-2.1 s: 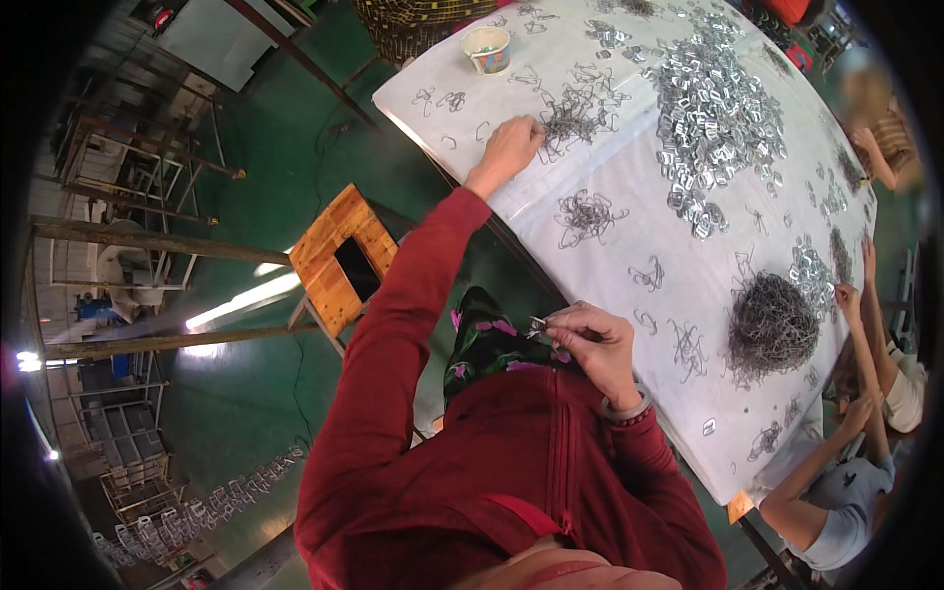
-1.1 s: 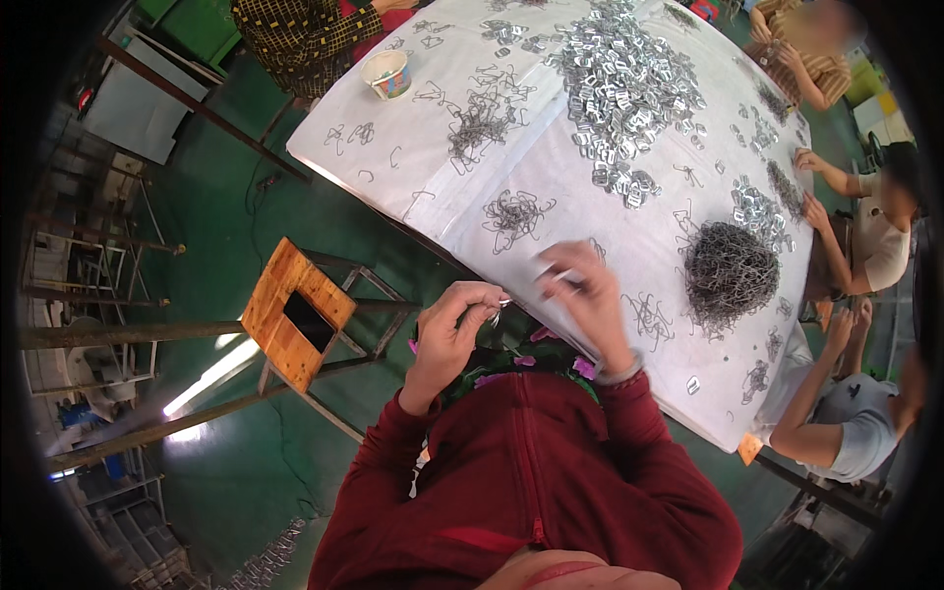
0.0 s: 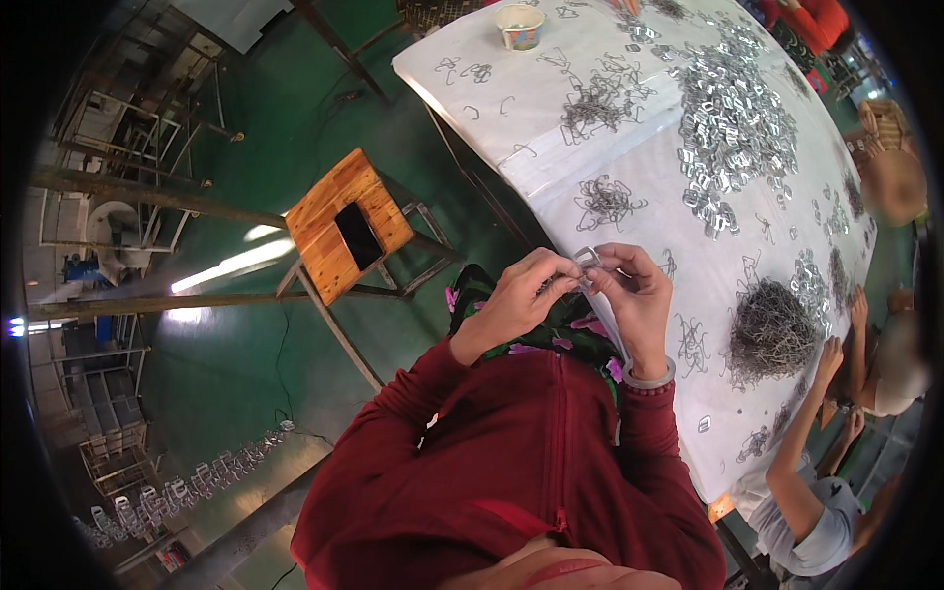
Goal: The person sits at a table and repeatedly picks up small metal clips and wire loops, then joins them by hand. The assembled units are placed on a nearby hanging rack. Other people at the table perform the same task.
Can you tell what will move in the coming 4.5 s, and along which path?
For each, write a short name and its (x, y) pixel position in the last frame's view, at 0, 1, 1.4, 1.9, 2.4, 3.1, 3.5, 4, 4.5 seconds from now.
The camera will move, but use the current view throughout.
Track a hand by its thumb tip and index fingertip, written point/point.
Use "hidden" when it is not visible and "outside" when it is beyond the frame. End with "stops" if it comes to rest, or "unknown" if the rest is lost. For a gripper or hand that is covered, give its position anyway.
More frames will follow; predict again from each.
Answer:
chain of metal clips and wire hooks: (584, 276) (557, 269) (559, 281) (558, 264) (569, 270) (574, 279) (589, 263) (572, 260) (573, 266)
silver metal clip: hidden hidden hidden hidden hidden (724, 235) (593, 253) hidden hidden
left hand: (571, 284)/(570, 274) (537, 176)/(543, 167) (555, 143)/(554, 141) (554, 234)/(554, 230) (562, 261)/(563, 254) (567, 277)/(567, 271) (577, 267)/(575, 263) (549, 192)/(545, 193) (560, 132)/(559, 131)
right hand: (592, 270)/(596, 248) (571, 274)/(565, 262) (575, 283)/(571, 275) (572, 273)/(575, 258) (584, 270)/(583, 261) (722, 237)/(726, 226) (604, 265)/(604, 250) (587, 270)/(586, 259) (585, 275)/(582, 263)

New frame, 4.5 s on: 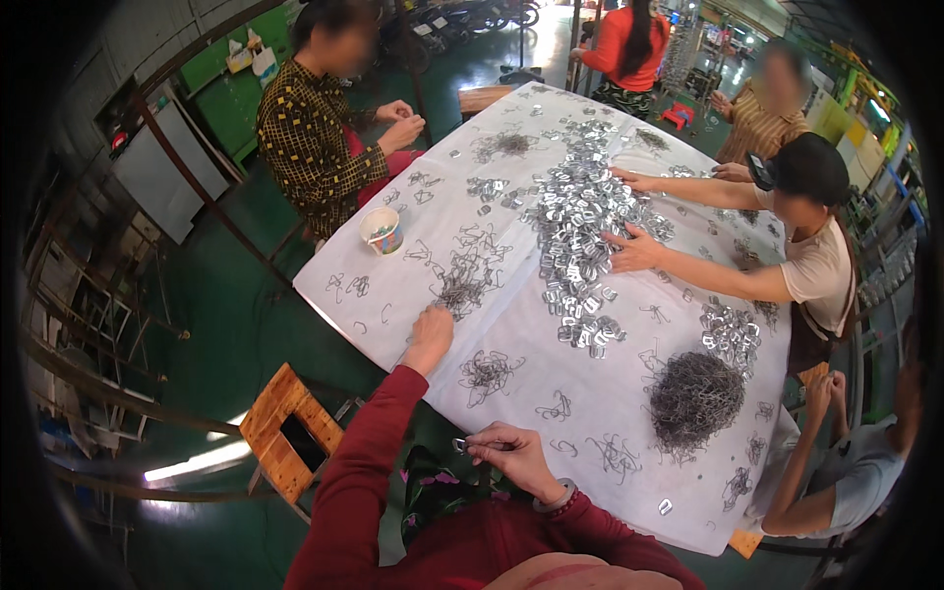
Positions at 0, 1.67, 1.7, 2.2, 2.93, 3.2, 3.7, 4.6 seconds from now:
chain of metal clips and wire hooks: (460, 445) (452, 457) (451, 454) (454, 461) (461, 450) (457, 456) (458, 469) (452, 483)
left hand: (440, 319)/(439, 318) (444, 454)/(445, 450) (441, 453)/(443, 449) (441, 454)/(441, 451) (456, 458)/(454, 451) (434, 431)/(432, 419) (413, 338)/(408, 337) (410, 327)/(410, 326)
right hand: (473, 450)/(467, 441) (461, 456)/(457, 449) (461, 456)/(456, 450) (592, 348)/(602, 346) (470, 451)/(467, 442) (476, 459)/(474, 452) (475, 474)/(470, 463) (467, 485)/(460, 478)

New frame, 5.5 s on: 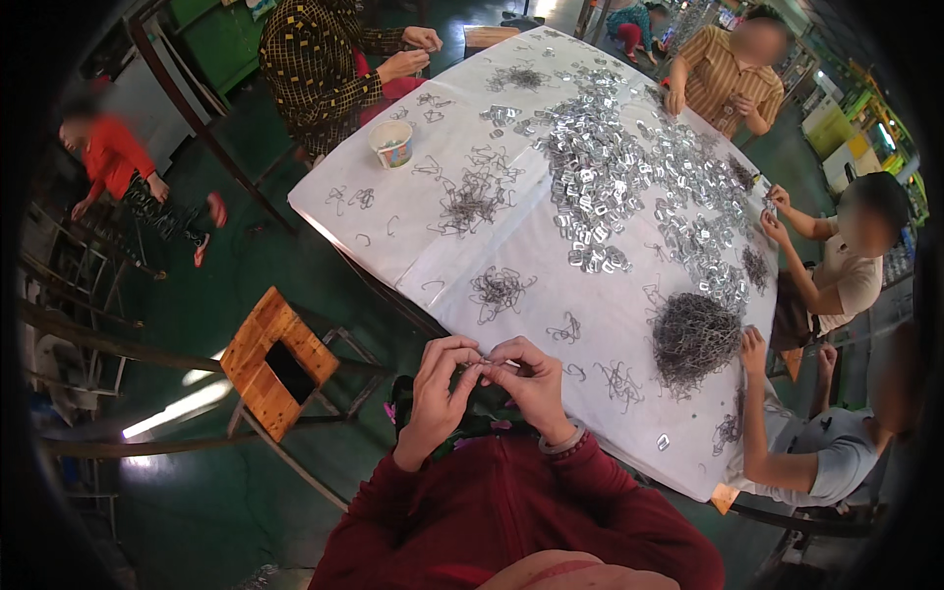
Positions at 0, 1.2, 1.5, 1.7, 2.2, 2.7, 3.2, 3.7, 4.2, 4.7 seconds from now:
chain of metal clips and wire hooks: (484, 364) (472, 380) (467, 387) (471, 392) (475, 391) (472, 391) (474, 386) (473, 377) (475, 371) (461, 370)
silver metal clip: hidden hidden hidden (616, 277) (581, 282) (548, 279) (581, 280) (555, 298) (473, 358) hidden
left hand: (475, 366)/(474, 361) (466, 378)/(464, 375) (463, 381)/(461, 378) (467, 383)/(465, 380) (465, 386)/(465, 384) (469, 388)/(467, 384) (468, 386)/(466, 383) (466, 377)/(466, 373) (470, 374)/(468, 369) (423, 260)/(423, 253)
right hand: (489, 369)/(488, 359) (611, 272)/(617, 250) (617, 289)/(619, 283) (614, 283)/(615, 281) (584, 278)/(578, 267) (545, 286)/(545, 270) (579, 291)/(575, 287) (557, 304)/(559, 294) (488, 364)/(481, 352) (476, 378)/(472, 368)

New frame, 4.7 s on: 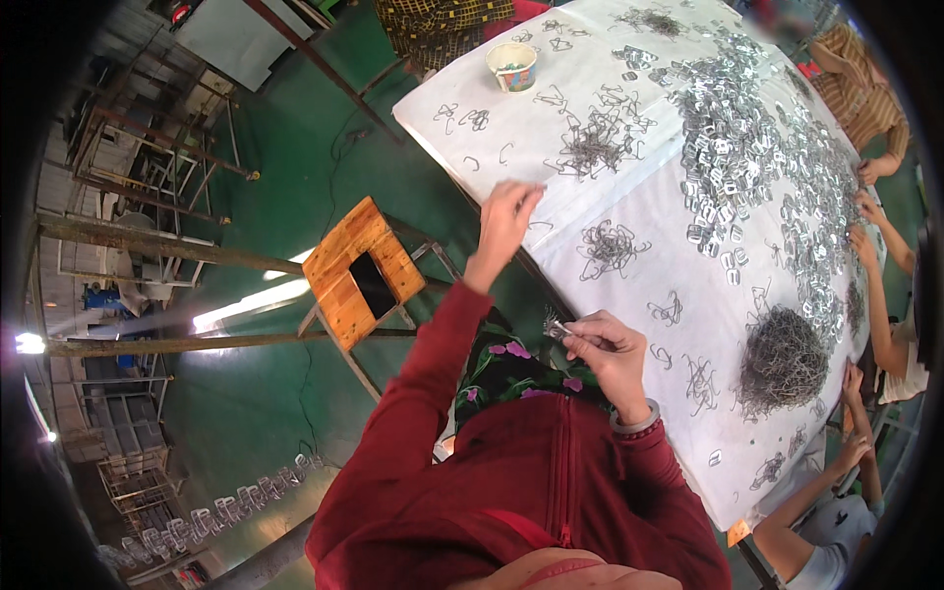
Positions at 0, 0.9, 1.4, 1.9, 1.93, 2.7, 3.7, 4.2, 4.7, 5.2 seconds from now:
chain of metal clips and wire hooks: (555, 327) (576, 318) (578, 318) (570, 319) (568, 320) (575, 302) (555, 328) (566, 329) (551, 342) (366, 554)
left hand: (538, 196)/(539, 188) (563, 318)/(567, 309) (571, 311)/(571, 305) (565, 305)/(567, 301) (564, 305)/(566, 301) (574, 295)/(576, 287) (563, 169)/(561, 166) (560, 337)/(563, 330) (546, 332)/(546, 325) (256, 538)/(232, 547)
right hand: (567, 340)/(567, 329) (582, 318)/(584, 310) (578, 324)/(583, 317) (698, 223)/(710, 229) (697, 222)/(708, 228) (598, 289)/(595, 272) (570, 335)/(565, 326) (570, 335)/(572, 320) (559, 337)/(559, 330) (518, 286)/(509, 280)

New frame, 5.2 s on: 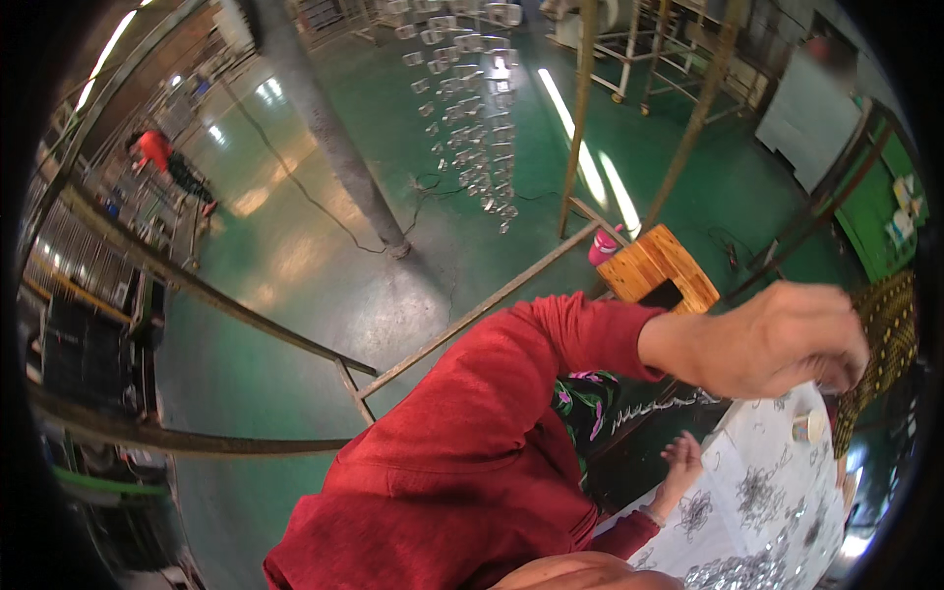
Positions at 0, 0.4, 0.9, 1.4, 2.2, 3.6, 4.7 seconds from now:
chain of metal clips and wire hooks: (671, 403) (653, 126) (441, 62) (445, 69) (443, 57) hidden hidden
left hand: (835, 393)/(844, 378) outside outside outside outside (765, 481)/(765, 478) (695, 513)/(702, 509)
right hand: (683, 442)/(684, 434) (663, 446)/(668, 441) (666, 441)/(670, 436) (667, 444)/(669, 442) (660, 435)/(658, 433) (682, 586)/outside (688, 522)/(700, 520)

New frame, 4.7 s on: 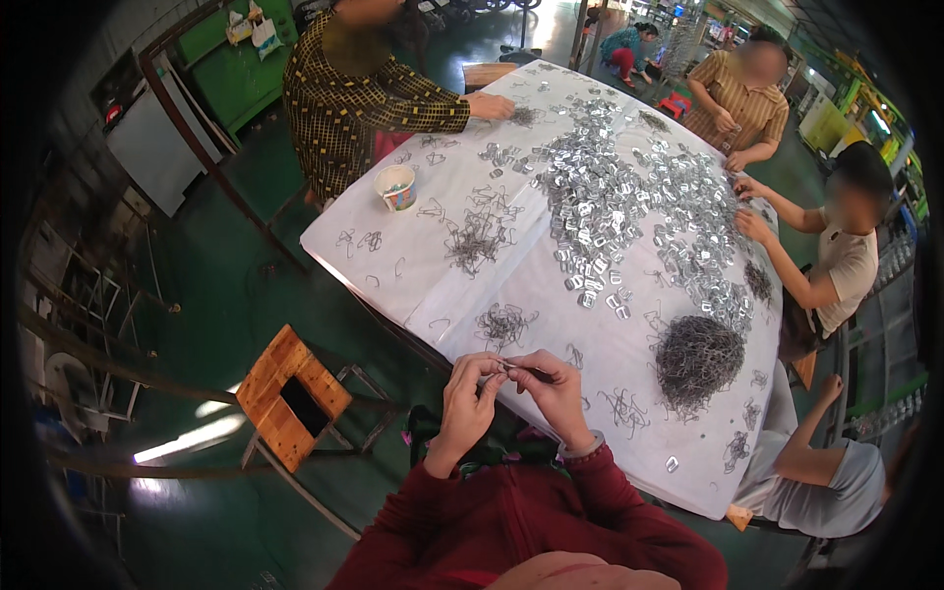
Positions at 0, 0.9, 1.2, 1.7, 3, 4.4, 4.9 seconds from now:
short chain of metal clips and wire hooks: (504, 367) (503, 380) (493, 389) (506, 391) (510, 385) (523, 395) (500, 388)
silver metal clip: hidden hidden hidden (593, 287) (511, 368) hidden hidden
left hand: (501, 376)/(495, 369) (495, 372)/(494, 367) (479, 382)/(479, 377) (496, 388)/(497, 381) (500, 391)/(499, 379) (451, 253)/(445, 249) (484, 359)/(482, 356)
right hand: (513, 374)/(510, 359) (510, 387)/(507, 373) (584, 336)/(579, 325) (584, 302)/(586, 289) (522, 375)/(523, 365) (535, 399)/(531, 391) (513, 393)/(509, 387)

